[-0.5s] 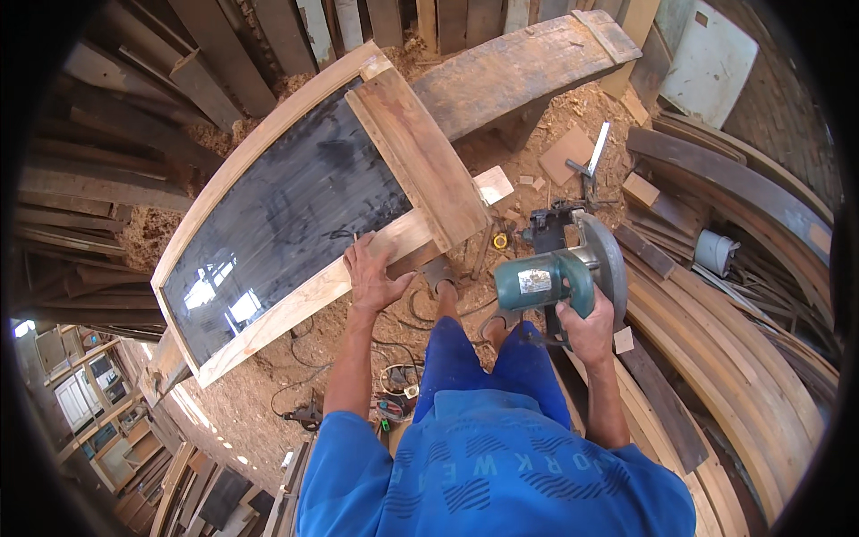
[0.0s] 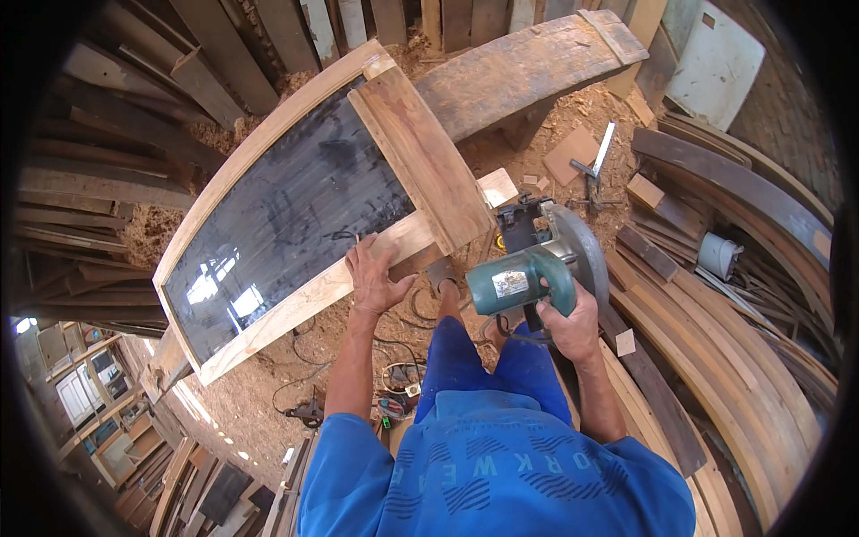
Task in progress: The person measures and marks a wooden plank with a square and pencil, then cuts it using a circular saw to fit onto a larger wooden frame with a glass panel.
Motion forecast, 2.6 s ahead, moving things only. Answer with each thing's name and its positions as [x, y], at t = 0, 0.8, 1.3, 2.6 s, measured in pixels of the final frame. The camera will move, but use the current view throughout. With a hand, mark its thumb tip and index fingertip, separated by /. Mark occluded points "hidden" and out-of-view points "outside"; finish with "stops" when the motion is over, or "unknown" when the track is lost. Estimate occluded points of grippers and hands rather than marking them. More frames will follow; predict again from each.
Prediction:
teal circular saw: [542, 268] [544, 267] [501, 266] [468, 239]
right hand: [541, 305]/[543, 284] [542, 307]/[545, 285] [505, 308]/[510, 293] [473, 283]/[474, 267]

